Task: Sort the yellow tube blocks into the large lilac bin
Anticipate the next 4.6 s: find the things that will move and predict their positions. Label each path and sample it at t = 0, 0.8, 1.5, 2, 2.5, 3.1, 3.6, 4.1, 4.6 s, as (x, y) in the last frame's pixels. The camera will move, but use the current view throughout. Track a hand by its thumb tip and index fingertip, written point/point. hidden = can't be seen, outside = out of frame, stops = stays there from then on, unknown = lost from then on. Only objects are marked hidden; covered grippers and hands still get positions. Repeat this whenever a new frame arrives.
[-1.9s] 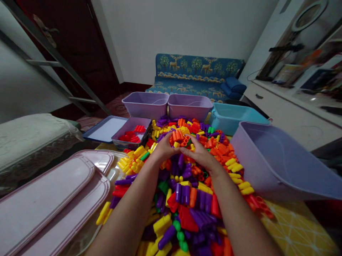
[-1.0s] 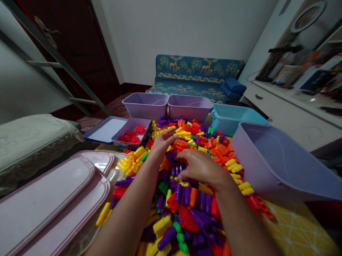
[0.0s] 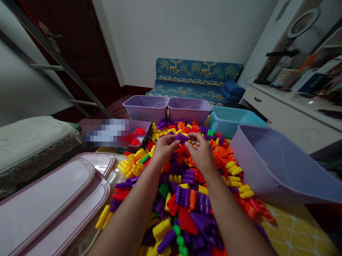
purple tube block: (182, 137) (179, 132) (186, 113) (192, 109) hidden hidden hidden hidden hidden
orange tube block: hidden hidden hidden hidden hidden hidden (181, 146) (181, 143) (182, 138)
left hand: (185, 141)/(183, 138) (183, 138)/(183, 132) (181, 138)/(180, 131) (181, 139)/(179, 132) (181, 139)/(178, 132) (178, 143)/(179, 137) (178, 149)/(181, 143) (178, 145)/(181, 139) (184, 141)/(179, 136)
right hand: (187, 142)/(186, 135) (183, 143)/(181, 135) (183, 116)/(186, 111) (187, 112)/(191, 107) (188, 113)/(192, 106) (188, 139)/(188, 135) (187, 151)/(184, 143) (183, 148)/(182, 138) (183, 143)/(183, 137)

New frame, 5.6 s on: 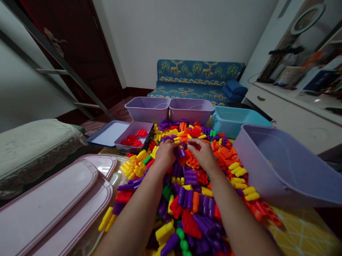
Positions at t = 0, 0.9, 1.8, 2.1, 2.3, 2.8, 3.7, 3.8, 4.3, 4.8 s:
purple tube block: (180, 152) (177, 146) (176, 138) (165, 110) (159, 97) hidden hidden hidden hidden hidden
yellow tube block: hidden hidden hidden hidden hidden hidden hidden hidden (181, 134) (190, 133)
left hand: (172, 152)/(180, 145) (178, 141)/(176, 139) (178, 137)/(175, 136) (166, 114)/(168, 111) (158, 101)/(160, 97) (157, 109)/(159, 108) (169, 123)/(171, 116) (174, 130)/(178, 124) (182, 138)/(182, 133) (179, 140)/(179, 136)
right hand: (188, 145)/(185, 142) (184, 152)/(183, 150) (180, 142)/(176, 132) (174, 141)/(177, 132) (174, 142)/(176, 134) (175, 141)/(177, 133) (176, 141)/(177, 133) (177, 141)/(178, 134) (181, 139)/(178, 136) (189, 133)/(191, 132)

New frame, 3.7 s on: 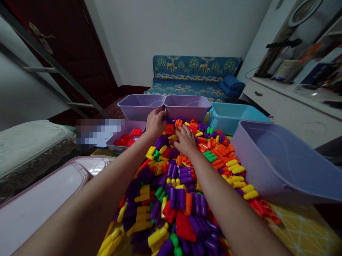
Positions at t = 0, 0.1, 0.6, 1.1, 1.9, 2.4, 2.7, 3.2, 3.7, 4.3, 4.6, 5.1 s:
yellow tube block: hidden hidden (177, 132) (185, 131) (260, 144) hidden hidden hidden hidden hidden hidden hidden
yellow tube block: hidden hidden hidden hidden hidden hidden (182, 138) (184, 128) (182, 132) (183, 136) (207, 119) (267, 129)
left hand: (164, 121)/(166, 113) (169, 128)/(173, 122) (177, 136)/(177, 131) (175, 138)/(175, 134) (172, 139)/(176, 134) (175, 140)/(164, 132) (177, 139)/(169, 130) (180, 136)/(178, 131) (174, 131)/(177, 133) (180, 138)/(180, 135) (180, 141)/(180, 135) (180, 142)/(180, 136)
right hand: (172, 140)/(173, 132) (173, 140)/(173, 132) (177, 137)/(174, 134) (185, 131)/(187, 130) (252, 122)/(244, 119) (193, 139)/(198, 137) (184, 138)/(189, 139) (181, 130)/(179, 130) (179, 139)/(178, 131) (181, 138)/(181, 134) (204, 123)/(206, 119) (264, 126)/(258, 122)

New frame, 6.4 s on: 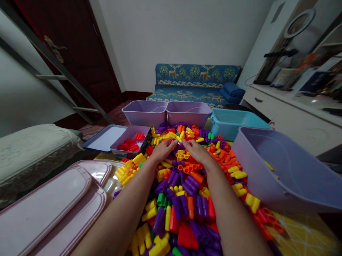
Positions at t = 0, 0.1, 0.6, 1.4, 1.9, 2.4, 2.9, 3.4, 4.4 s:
left hand: (177, 140)/(177, 140) (176, 138)/(178, 137) (179, 139)/(181, 133) (180, 142)/(179, 136) (177, 137)/(179, 146) (180, 143)/(174, 141) (178, 140)/(177, 136) (180, 143)/(180, 139) (181, 143)/(180, 140)
right hand: (184, 139)/(186, 144) (183, 139)/(183, 143) (183, 137)/(180, 135) (179, 148)/(179, 139) (181, 145)/(180, 140) (184, 140)/(183, 137) (182, 142)/(181, 136) stops

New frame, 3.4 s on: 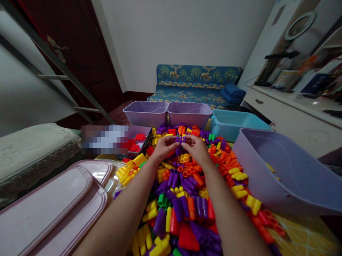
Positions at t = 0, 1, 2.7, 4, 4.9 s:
purple tube block: (180, 140) (181, 140) (155, 105) hidden hidden
left hand: (181, 144)/(181, 140) (182, 144)/(181, 141) (153, 106)/(153, 103) (183, 145)/(173, 136) (183, 143)/(178, 137)
right hand: (182, 144)/(181, 137) (182, 144)/(181, 137) (178, 149)/(176, 144) (188, 147)/(195, 138) (184, 144)/(185, 133)

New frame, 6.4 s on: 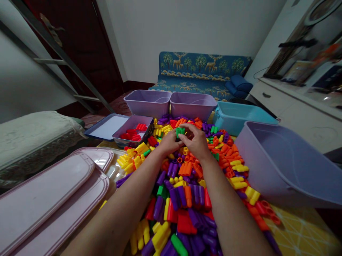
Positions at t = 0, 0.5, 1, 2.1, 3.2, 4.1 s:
green tube block: (181, 132) (237, 106) hidden hidden hidden hidden
yellow tube block: hidden hidden hidden (186, 145) (225, 118) hidden
right hand: (181, 135)/(179, 125) (233, 108)/(237, 102) (232, 110)/(241, 108) (187, 140)/(189, 145) (223, 122)/(222, 123) (194, 138)/(192, 129)

